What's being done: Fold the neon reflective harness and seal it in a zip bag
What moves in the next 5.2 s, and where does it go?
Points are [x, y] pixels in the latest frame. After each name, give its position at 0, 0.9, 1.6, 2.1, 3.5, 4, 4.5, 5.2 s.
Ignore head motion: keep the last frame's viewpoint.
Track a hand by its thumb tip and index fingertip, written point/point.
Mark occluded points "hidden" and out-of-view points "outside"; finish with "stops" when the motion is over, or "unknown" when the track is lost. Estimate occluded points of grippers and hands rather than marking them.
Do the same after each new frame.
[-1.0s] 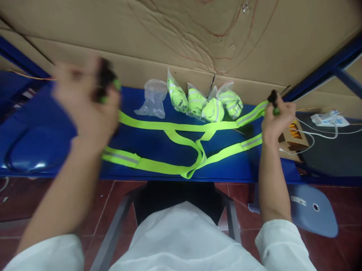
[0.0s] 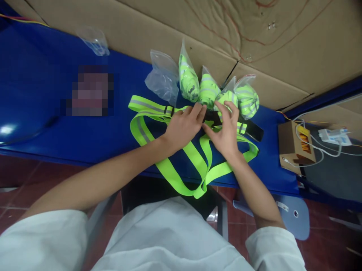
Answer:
neon reflective harness: [192, 149] [189, 150] [194, 147] [197, 145] hidden [243, 130] [199, 150] [217, 159]
left hand: [196, 118]/[203, 106] [198, 118]/[206, 92] [214, 130]/[217, 110] [213, 117]/[204, 95] unknown
right hand: [208, 122]/[212, 105] [216, 125]/[216, 122] [235, 121]/[228, 118] [239, 117]/[217, 111] unknown

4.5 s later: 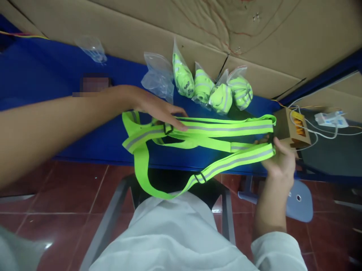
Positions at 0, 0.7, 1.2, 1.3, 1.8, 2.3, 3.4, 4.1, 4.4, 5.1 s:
neon reflective harness: [198, 142] [215, 148] [202, 139] [206, 143] [199, 136] [196, 136] [183, 137] [185, 140] [187, 137] [183, 139]
left hand: [184, 126]/[183, 119] [168, 170]/[175, 171] [136, 146]/[159, 135] [152, 162]/[174, 154] [145, 130]/[158, 117] [185, 130]/[183, 116] [217, 141]/[225, 126] [200, 157]/[206, 138] [198, 148]/[201, 140] [252, 160]/[252, 137]

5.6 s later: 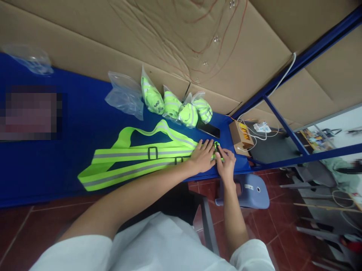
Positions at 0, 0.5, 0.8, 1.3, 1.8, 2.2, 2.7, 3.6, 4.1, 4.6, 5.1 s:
neon reflective harness: [153, 154] [154, 149] [161, 151] [162, 151] [167, 148] [174, 150] [175, 150] [184, 141] [188, 143] [188, 146] [189, 155]
left hand: [216, 159]/[215, 145] [210, 163]/[209, 144] [208, 160]/[207, 145] [207, 160]/[201, 140] [206, 153]/[198, 135] [206, 159]/[201, 139] [206, 159]/[200, 139] [188, 151]/[186, 137] [187, 153]/[181, 136] [181, 171]/[188, 146] [178, 157]/[192, 147]
right hand: [220, 152]/[218, 147] [212, 151]/[219, 143] [216, 148]/[218, 136] [207, 145]/[211, 138] [211, 145]/[218, 141] [207, 150]/[209, 140] [207, 145]/[210, 147] [193, 143]/[194, 142] [189, 142]/[198, 135] [191, 143]/[187, 134] [195, 154]/[186, 140]

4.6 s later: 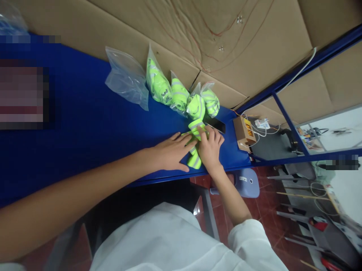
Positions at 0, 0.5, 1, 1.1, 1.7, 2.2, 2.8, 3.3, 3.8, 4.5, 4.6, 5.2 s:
neon reflective harness: [196, 142] [198, 151] [200, 143] [199, 144] [200, 143] [193, 145] [213, 156] [209, 152] [192, 150] [192, 154] [190, 152] [194, 155]
clear zip bag: [127, 78] [127, 78] [127, 78] [127, 78] [127, 78] [127, 78] [134, 127] [123, 137] [137, 145] [141, 148] [142, 147] [148, 150]
left hand: [189, 167]/[196, 142] [187, 153]/[202, 144] [190, 156]/[201, 144] [192, 156]/[201, 141] [203, 147]/[196, 139] [190, 140]/[192, 132] [135, 140]/[121, 144] [163, 157]/[168, 119] [175, 160]/[183, 129] [178, 166]/[193, 137] [177, 165]/[193, 139] [186, 167]/[199, 134]
right hand: [199, 139]/[195, 129] [204, 151]/[196, 137] [200, 159]/[199, 148] [199, 152]/[200, 144] [191, 155]/[198, 138] [192, 150]/[188, 140] [210, 159]/[213, 151] [212, 152]/[209, 147] [195, 148]/[192, 142] [190, 152]/[189, 150] [188, 149]/[188, 144] [189, 153]/[188, 147]

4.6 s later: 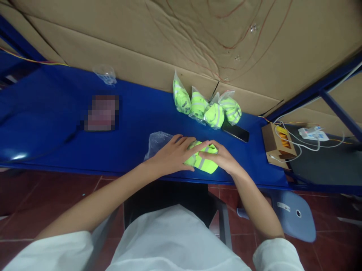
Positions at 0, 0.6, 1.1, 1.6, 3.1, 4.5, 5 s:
neon reflective harness: [203, 157] [205, 160] [202, 155] [197, 155] [169, 148] [184, 150] [188, 148]
clear zip bag: [164, 148] [168, 151] [170, 149] [165, 147] [171, 149] [185, 152] [188, 149]
left hand: [191, 168]/[206, 144] [198, 171]/[212, 139] [198, 167]/[219, 149] [195, 165]/[216, 148] [190, 161]/[198, 143] [186, 117]/[183, 124] [190, 126]/[191, 130]
right hand: [199, 153]/[202, 149] [199, 156]/[201, 151] [202, 153]/[206, 144] [200, 158]/[207, 149] [188, 168]/[180, 165] [201, 133]/[206, 137] [204, 130]/[205, 132]

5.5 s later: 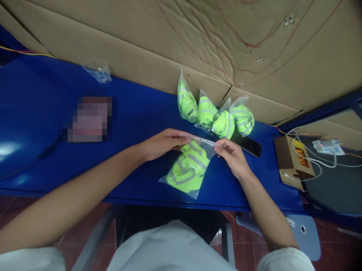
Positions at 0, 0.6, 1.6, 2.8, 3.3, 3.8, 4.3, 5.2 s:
neon reflective harness: [188, 167] [190, 171] [191, 185] [185, 158] [185, 153] [185, 153] stops
clear zip bag: [188, 166] [190, 169] [191, 183] [186, 155] stops
left hand: [195, 138]/[199, 140] [199, 144]/[200, 143] [205, 158]/[206, 146] [190, 127]/[191, 132] [181, 123]/[177, 124] [181, 124]/[180, 127] [180, 127]/[180, 129] [184, 128]/[183, 131]
right hand: [213, 146]/[214, 148] [209, 148]/[211, 150] [201, 155]/[205, 158] [215, 142]/[214, 143] [214, 142]/[213, 140] [212, 143]/[212, 141] stops

